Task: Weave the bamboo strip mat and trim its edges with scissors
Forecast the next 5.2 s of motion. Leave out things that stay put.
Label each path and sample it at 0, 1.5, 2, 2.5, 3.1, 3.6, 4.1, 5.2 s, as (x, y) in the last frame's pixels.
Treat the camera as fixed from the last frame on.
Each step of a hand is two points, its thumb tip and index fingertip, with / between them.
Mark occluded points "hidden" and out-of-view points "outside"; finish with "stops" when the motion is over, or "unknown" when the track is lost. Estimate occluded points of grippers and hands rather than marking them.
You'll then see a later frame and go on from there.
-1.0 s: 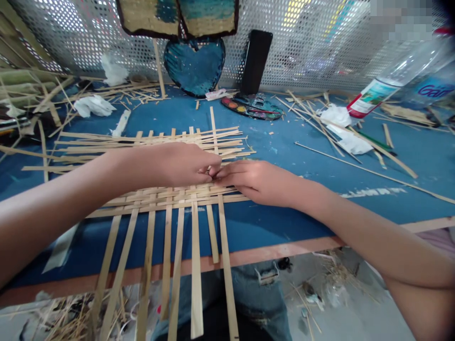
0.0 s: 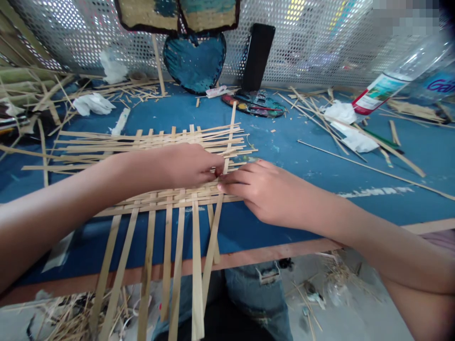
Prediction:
woven bamboo strip mat: (169, 177) (161, 174) (162, 161) stops
long flat bamboo strip: (217, 216) (197, 208) outside hidden hidden hidden hidden hidden
left hand: (212, 174)/(211, 178) (215, 178)/(208, 177) (241, 179)/(237, 163) (238, 186)/(244, 165) (236, 188)/(246, 169) (241, 189)/(247, 167) (242, 189)/(246, 170) (244, 187)/(249, 166)
right hand: (241, 194)/(220, 192) (276, 185)/(278, 191) outside unknown

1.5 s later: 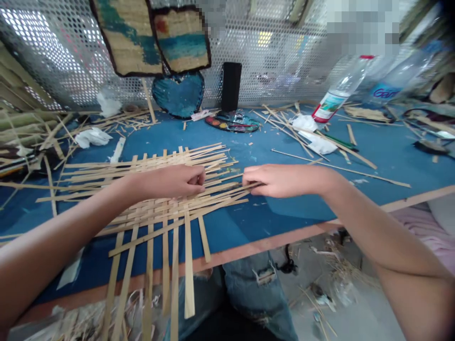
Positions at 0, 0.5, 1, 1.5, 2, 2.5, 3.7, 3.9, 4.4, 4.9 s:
woven bamboo strip mat: (158, 192) (158, 181) stops
long flat bamboo strip: (191, 218) (403, 155) hidden hidden hidden hidden hidden hidden hidden hidden
short thin bamboo strip: hidden hidden hidden hidden hidden hidden (277, 120) (282, 120) (248, 142) (272, 142)
left hand: (203, 190)/(198, 190) (224, 189)/(222, 175) (225, 195)/(229, 176) (223, 197)/(231, 179) (227, 197)/(232, 177) (228, 197)/(231, 180) (228, 195)/(233, 176) (227, 190)/(232, 174) (224, 191)/(230, 181) (225, 190)/(229, 181)
right hand: (255, 191)/(256, 195) (406, 159)/(393, 158) unknown

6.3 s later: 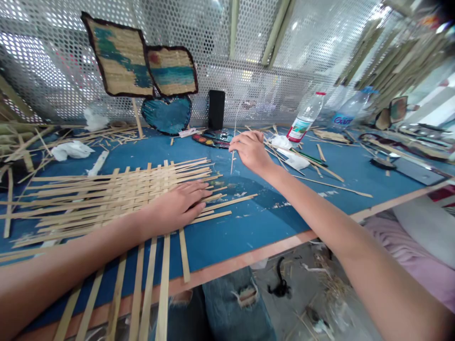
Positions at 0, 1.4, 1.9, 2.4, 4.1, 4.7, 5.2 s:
woven bamboo strip mat: (139, 197) (142, 209) (146, 213) (139, 185) (200, 120) (200, 126) (190, 128)
short thin bamboo strip: (235, 134) (259, 135) (281, 147) stops
left hand: (206, 203)/(213, 195) (152, 171)/(141, 167) (158, 158)/(149, 157) (158, 116)/(134, 129) unknown
right hand: (236, 144)/(230, 153) (260, 138)/(254, 146) (243, 155)/(234, 160) (227, 114)/(225, 120) (238, 126)/(234, 136) (226, 135)/(227, 142) (222, 141)/(218, 150)

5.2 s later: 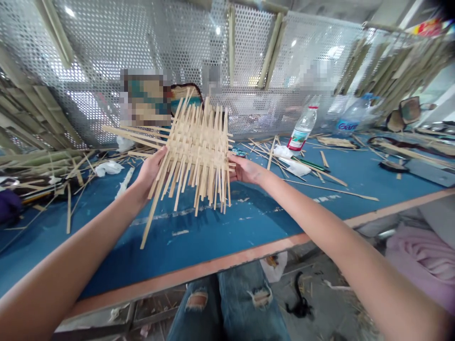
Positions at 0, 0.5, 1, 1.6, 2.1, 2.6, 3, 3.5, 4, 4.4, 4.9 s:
woven bamboo strip mat: (199, 147) (203, 145) (193, 134) (196, 132) (200, 135) (200, 134) (199, 135) (214, 116) (222, 115) (217, 119) (210, 116)
left hand: (166, 149)/(178, 159) (178, 156)/(187, 161) (178, 157)/(181, 157) (196, 170)/(197, 167) (193, 165)/(197, 165) (193, 164)/(198, 164) (198, 170)/(201, 165) (194, 162)/(201, 160) (183, 156)/(180, 145) (212, 188)/(218, 158) (171, 136)/(171, 147)
right hand: (226, 154)/(223, 162) (229, 155)/(228, 160) (236, 150)/(225, 164) (219, 169)/(216, 168) (217, 171)/(212, 167) (218, 171)/(211, 164) (217, 164)/(213, 168) (220, 159)/(217, 154) (225, 151)/(222, 150) (218, 156)/(211, 152) (223, 159)/(219, 158)

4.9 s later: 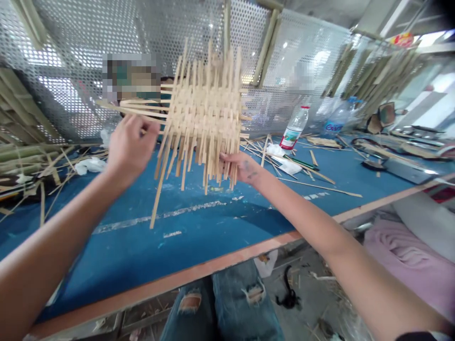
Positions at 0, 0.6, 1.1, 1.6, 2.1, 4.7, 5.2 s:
woven bamboo strip mat: (205, 112) (188, 129) (197, 147) (198, 149) (197, 147) (199, 155) (195, 154)
left hand: (163, 131)/(163, 143) (172, 154)/(179, 159) (182, 170)/(191, 173) (183, 170)/(192, 171) (180, 170)/(191, 172) (185, 173)/(187, 179) (186, 173)/(189, 178)
right hand: (218, 157)/(213, 156) (226, 153)/(220, 160) (226, 154)/(225, 155) (226, 154)/(225, 156) (229, 161)/(224, 158) unknown

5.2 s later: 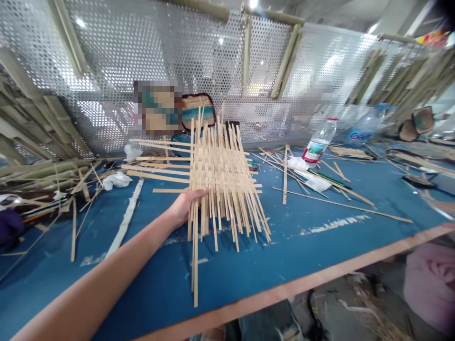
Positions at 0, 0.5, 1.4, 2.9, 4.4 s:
woven bamboo strip mat: (219, 170) (193, 114) (182, 133) (198, 140) (220, 156)
metal scissors: hidden hidden (278, 197) (275, 180) (283, 175)
left hand: (210, 190)/(213, 196) (189, 158)/(191, 156) (174, 163)/(180, 165) (194, 168)/(197, 165) (214, 183)/(214, 182)

